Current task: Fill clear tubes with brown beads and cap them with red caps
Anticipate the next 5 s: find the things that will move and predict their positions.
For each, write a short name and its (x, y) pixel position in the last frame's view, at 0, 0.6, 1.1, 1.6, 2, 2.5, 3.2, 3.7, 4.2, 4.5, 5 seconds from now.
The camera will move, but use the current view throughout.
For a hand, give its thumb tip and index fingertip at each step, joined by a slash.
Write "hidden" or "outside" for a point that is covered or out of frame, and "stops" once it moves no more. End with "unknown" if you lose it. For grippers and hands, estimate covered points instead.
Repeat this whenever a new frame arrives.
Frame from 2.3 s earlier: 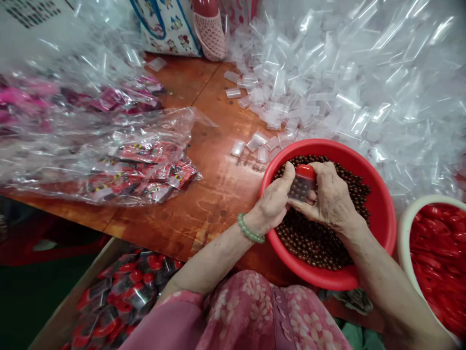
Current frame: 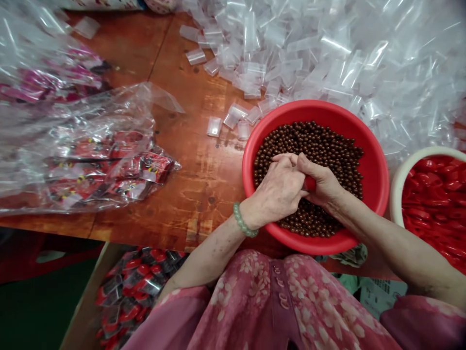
clear plastic tube: (214, 127) (214, 127) (214, 127) hidden hidden hidden (282, 171) (292, 165) (286, 171) (284, 173) (296, 168)
clear plastic tube: (244, 130) (244, 130) (244, 130) (244, 130) (238, 159) stops
left hand: (304, 188)/(306, 177) (306, 189)/(304, 174) (135, 268)/(128, 262) (234, 127)/(234, 106) (242, 164)/(229, 141) (225, 167)/(222, 150) (287, 189)/(287, 157) (286, 157)/(284, 148) (288, 147)/(290, 140) (284, 137)/(296, 147) (292, 161)/(292, 139)
right hand: (295, 154)/(274, 162) (321, 119)/(278, 142) (294, 155)/(291, 161) (286, 163)/(286, 163) (286, 170)/(286, 170) (288, 168)/(289, 168) (288, 194)/(281, 170) (289, 180)/(283, 164) unknown

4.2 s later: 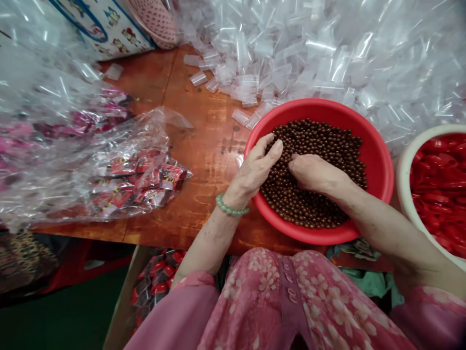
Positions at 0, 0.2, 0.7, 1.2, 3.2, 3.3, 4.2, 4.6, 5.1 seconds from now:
clear plastic tube: (285, 167) (284, 170) (288, 162) (285, 157) (332, 183) (338, 182) (324, 190) (317, 192) (320, 194)
white bowl of red caps: (438, 193) (438, 193) (438, 193) (438, 193) hidden (460, 200) (465, 201) stops
left hand: (281, 144)/(284, 138) (276, 136)/(290, 143) (284, 155)/(285, 136) (294, 162)/(297, 151) (351, 206)/(338, 177) (360, 207)/(344, 176) (343, 208)/(334, 186) (342, 204)/(326, 184) (343, 206)/(329, 191)

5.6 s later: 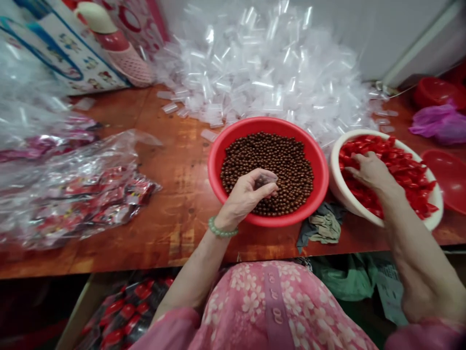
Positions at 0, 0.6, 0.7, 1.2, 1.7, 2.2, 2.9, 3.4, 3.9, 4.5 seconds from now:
clear plastic tube: (267, 180) (265, 181) (264, 180) (259, 181) (254, 181) (255, 181) (256, 182) (258, 181) (261, 184) (267, 187)
red plastic cap: hidden hidden hidden (334, 170) (272, 176) (272, 176) (267, 169) (263, 162) (258, 171) (261, 176)
left hand: (281, 185)/(276, 179) (277, 192)/(275, 178) (277, 191)/(274, 177) (278, 189)/(271, 178) (274, 185)/(267, 179) (277, 184)/(265, 184) (269, 179)/(265, 180) (275, 182)/(266, 179) (277, 187)/(269, 186) (276, 191)/(275, 189)
right hand: (345, 166)/(350, 158) (348, 164)/(349, 169) (347, 169)/(351, 171) (345, 152)/(351, 147) (275, 168)/(278, 164) (272, 180)/(276, 162) (263, 174)/(268, 167) (265, 166)/(260, 150) (263, 174)/(247, 162) (264, 178)/(254, 175)

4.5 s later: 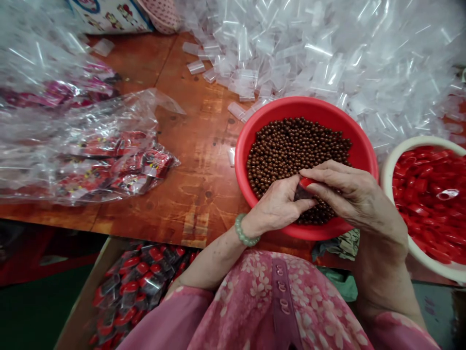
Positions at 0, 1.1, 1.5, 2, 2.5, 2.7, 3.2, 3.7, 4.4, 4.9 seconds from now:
clear plastic tube: (304, 192) (296, 182) (292, 179) (293, 186) (291, 185) (290, 187) (235, 227) hidden hidden hidden
clear plastic tube: (232, 157) (232, 157) (232, 157) (232, 157) (232, 157) (232, 157) (232, 157) (232, 157) (209, 152) (276, 191)
red plastic cap: (307, 182) (298, 173) (294, 168) (298, 169) (294, 171) (291, 174) (244, 215) hidden hidden hidden
left hand: (316, 201)/(313, 196) (320, 183)/(317, 189) (319, 177)/(316, 180) (293, 150)/(303, 186) (292, 147)/(298, 183) (289, 151)/(294, 180) (232, 204)/(254, 227) (150, 230)/(152, 227) (219, 149)/(213, 136) (277, 209)/(287, 190)
right hand: (309, 186)/(296, 178) (286, 196)/(290, 158) (287, 192)/(288, 151) (282, 188)/(290, 163) (277, 190)/(288, 171) (277, 189)/(285, 171) (277, 212)/(274, 166) (301, 170)/(304, 165) (295, 174)/(293, 169) (282, 211)/(263, 193)

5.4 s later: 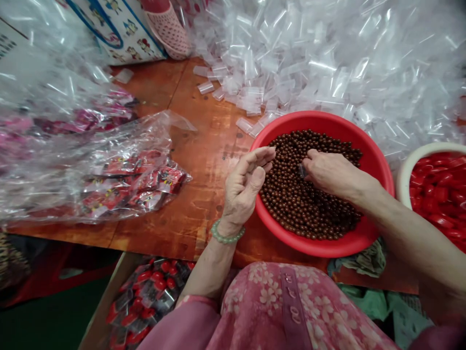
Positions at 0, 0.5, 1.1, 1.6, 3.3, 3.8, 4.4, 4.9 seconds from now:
clear plastic tube: (303, 170) (280, 179) (298, 169) (294, 169) (292, 177) (291, 176) (295, 178) (291, 173)
red plastic cap: hidden hidden hidden hidden hidden hidden (353, 164) (300, 158)
left hand: (263, 169)/(269, 151) (255, 148)/(278, 143) (303, 181)/(298, 154) (305, 179)/(300, 159) (301, 188)/(304, 173) (301, 187)/(303, 174) (303, 187)/(304, 179) (298, 182)/(298, 180)
right hand: (308, 172)/(305, 173) (278, 192)/(272, 181) (301, 186)/(278, 160) (299, 179)/(292, 158) unknown

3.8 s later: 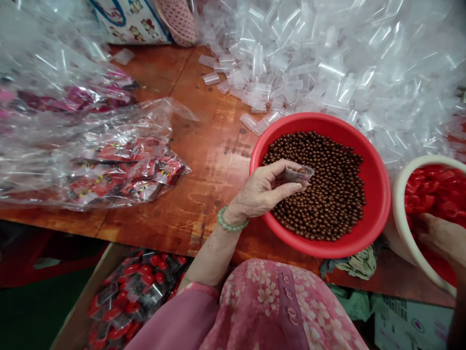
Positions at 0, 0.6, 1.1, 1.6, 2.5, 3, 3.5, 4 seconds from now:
clear plastic tube: (298, 175) (301, 177) (297, 173) (292, 170) (291, 173) (291, 171) (287, 173) (285, 175)
red plastic cap: hidden (360, 168) (309, 158) (299, 159) (300, 162) (299, 164) (295, 167) (295, 164)
left hand: (308, 187)/(309, 174) (309, 187)/(310, 179) (304, 182)/(303, 180) (302, 179)/(296, 180) (301, 178)/(294, 184) (304, 172)/(300, 177) (297, 167)/(294, 173) (299, 160)/(295, 169)

